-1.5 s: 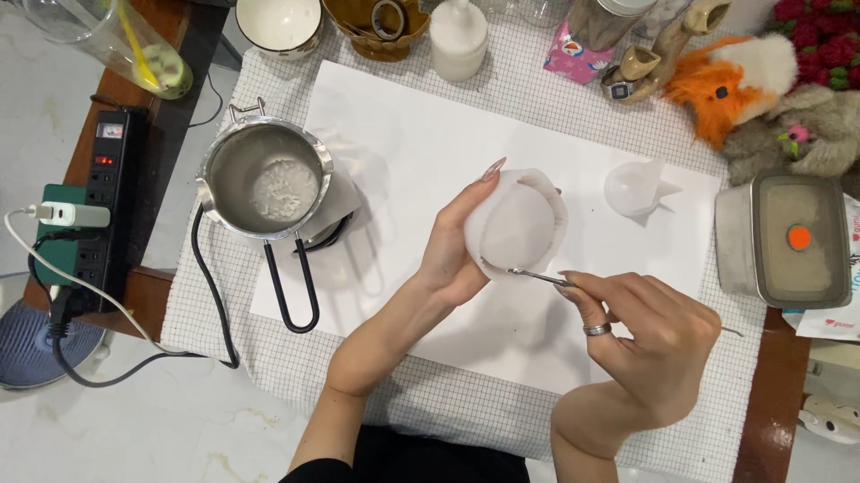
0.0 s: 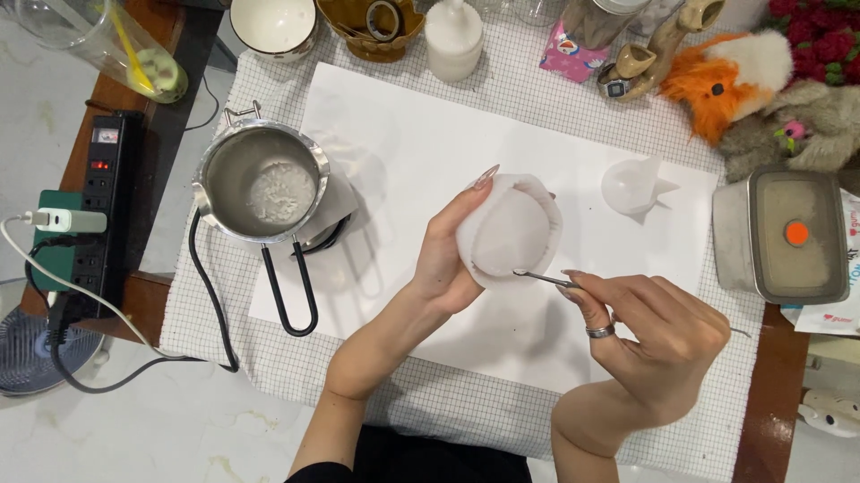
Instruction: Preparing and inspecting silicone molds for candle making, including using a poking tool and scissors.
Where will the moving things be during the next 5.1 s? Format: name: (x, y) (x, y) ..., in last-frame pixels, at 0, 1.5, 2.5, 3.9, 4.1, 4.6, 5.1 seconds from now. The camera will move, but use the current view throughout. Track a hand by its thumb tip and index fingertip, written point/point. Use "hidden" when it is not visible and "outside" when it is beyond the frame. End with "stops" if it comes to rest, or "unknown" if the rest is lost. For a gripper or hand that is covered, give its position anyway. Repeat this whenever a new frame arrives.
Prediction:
round translucent silicone mold: (509, 229) (519, 237) (525, 242) (471, 230) (480, 286) (500, 332) (473, 310)
thin metal poking tool: (611, 295) (619, 308) (603, 283) (648, 305) (647, 291) (644, 294) (654, 304)
left hand: (489, 185)/(495, 176) (502, 190)/(518, 189) (509, 202)/(523, 202) (427, 181)/(485, 189) (492, 281)/(543, 210) (528, 369)/(583, 259) (489, 344)/(531, 218)
right hand: (592, 274)/(577, 276) (614, 303)/(581, 291) (578, 256)/(571, 272) (619, 281)/(622, 282) (624, 266)/(619, 268) (600, 261)/(600, 269) (623, 276)/(626, 281)

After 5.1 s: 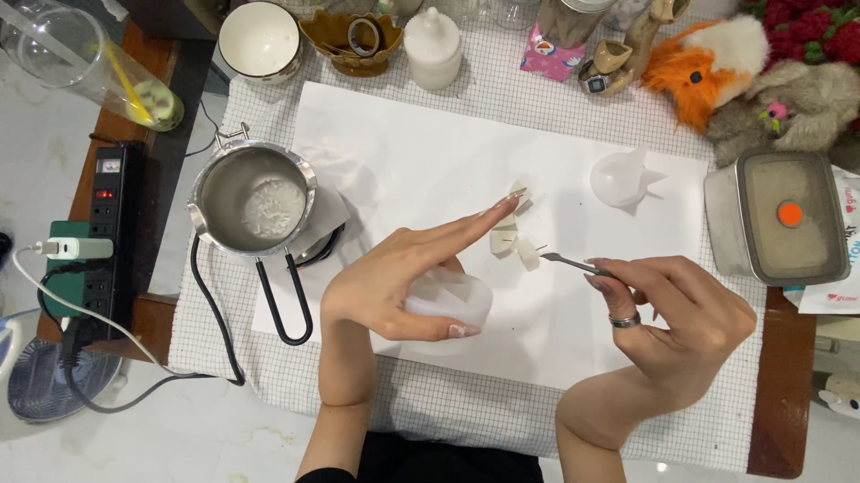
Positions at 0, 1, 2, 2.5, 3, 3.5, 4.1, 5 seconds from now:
round translucent silicone mold: (450, 301) (444, 307) (457, 233) (460, 224) (466, 219) (408, 177) (401, 193) (401, 193)
thin metal poking tool: (632, 286) (567, 261) (577, 306) (591, 302) (603, 281) (569, 269) (606, 241) (592, 249)
left hand: (467, 333)/(500, 208) (464, 332)/(481, 256) (406, 195)/(463, 180) (415, 186)/(439, 180) (427, 182)/(457, 186) (428, 179)/(410, 143) (497, 256)/(489, 216) (509, 240)/(497, 221)
right hand: (599, 260)/(603, 265) (530, 248)/(520, 252) (535, 279)/(534, 279) (542, 266)/(545, 276) (561, 245)/(567, 246) (525, 257)/(486, 238) (541, 213)/(537, 201) (529, 209)/(538, 227)

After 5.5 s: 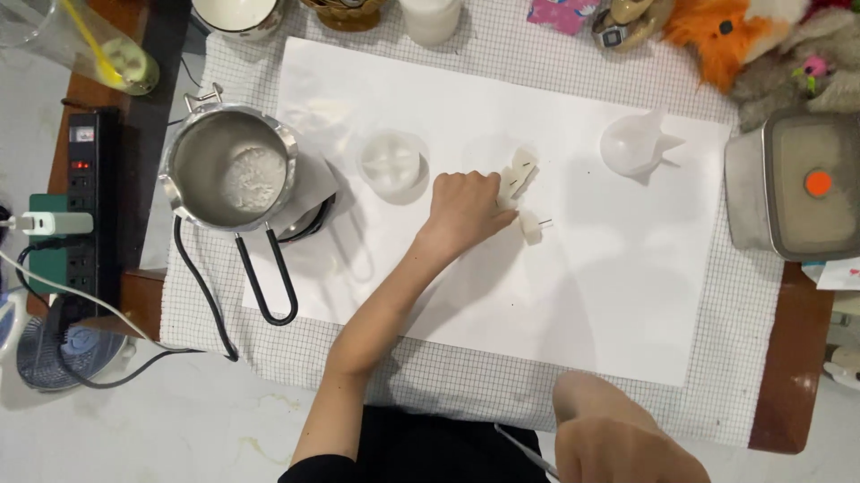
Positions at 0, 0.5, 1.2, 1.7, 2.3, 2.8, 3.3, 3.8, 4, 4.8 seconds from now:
thin metal poking tool: (544, 463) (570, 398) (628, 254) (640, 256) (588, 243) (612, 174) (576, 213) stops
white wedge-shaped candle with wick: hidden (503, 199) (496, 195) (523, 200) (527, 186) (504, 148) (484, 144) (422, 129) (385, 133) (452, 165)
blue-handled scissors: hidden hidden hidden hidden hidden hidden outside outside outside (527, 138)
left hand: (506, 219)/(486, 196) (518, 209)/(501, 183) (468, 198)/(531, 194) (500, 209)/(530, 182) (546, 211)/(547, 152) (514, 151)/(534, 104) (479, 116)/(509, 112) (446, 145)/(437, 76) (419, 146)/(400, 66) (427, 160)/(507, 142)

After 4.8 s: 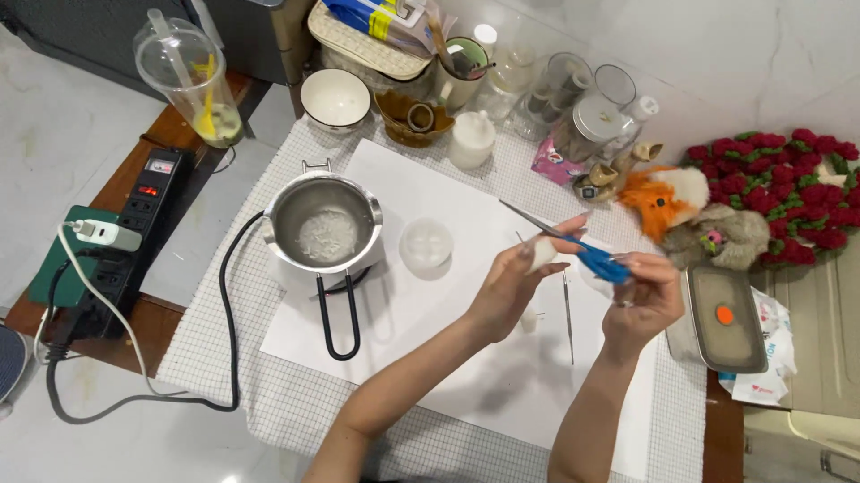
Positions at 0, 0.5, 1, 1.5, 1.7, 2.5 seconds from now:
white wedge-shaped candle with wick: (540, 252) (567, 278) (515, 262) (508, 276) (503, 278) (493, 290)
blue-handled scissors: (575, 246) (556, 253) (585, 274) (542, 291) (539, 294) (527, 309)
left hand: (534, 245)/(580, 244) (600, 293)/(595, 257) (540, 254)/(534, 243) (535, 281)/(534, 279) (529, 284)/(526, 286) (512, 299)/(516, 297)
right hand: (630, 267)/(632, 268) (545, 279)/(566, 244) (561, 299)/(591, 259) (538, 326)/(554, 276) (536, 325)/(552, 280) (548, 325)/(539, 298)

